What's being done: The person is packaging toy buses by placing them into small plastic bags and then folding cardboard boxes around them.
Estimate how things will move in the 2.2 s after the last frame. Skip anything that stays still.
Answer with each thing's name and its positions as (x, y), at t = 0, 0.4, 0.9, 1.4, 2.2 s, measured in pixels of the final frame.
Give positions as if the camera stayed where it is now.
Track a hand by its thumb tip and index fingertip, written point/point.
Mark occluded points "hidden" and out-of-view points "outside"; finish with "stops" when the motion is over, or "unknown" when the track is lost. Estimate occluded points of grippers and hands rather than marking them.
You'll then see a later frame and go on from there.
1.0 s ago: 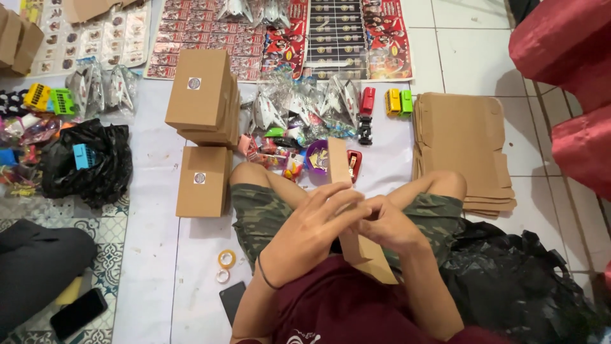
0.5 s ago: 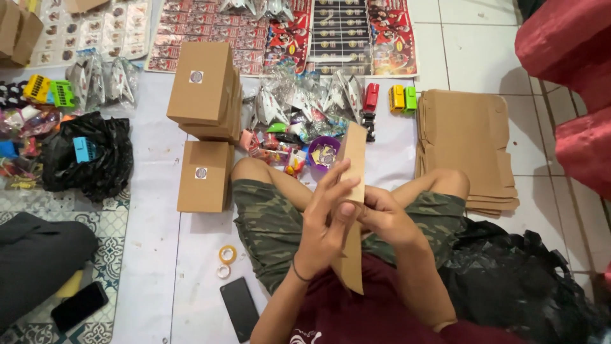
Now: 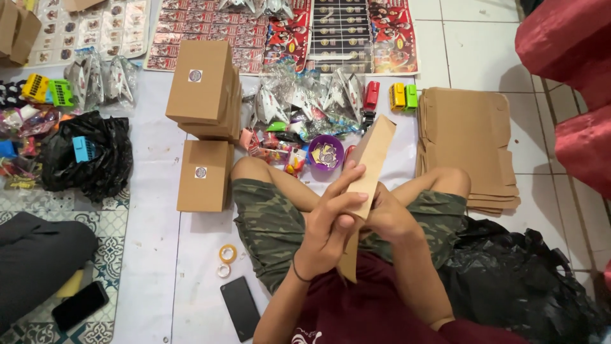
brown cardboard box blank: (365, 191) (368, 190) (375, 183) (378, 183) (345, 193)
left hand: (350, 219)/(369, 194) (353, 213)/(364, 184) (360, 225)/(382, 197) (370, 260)/(376, 200) (285, 165)/(283, 162)
right hand: (347, 210)/(348, 215) (345, 220)/(349, 232) (352, 220)/(350, 188) (346, 220)/(340, 205) (388, 208)/(388, 200)

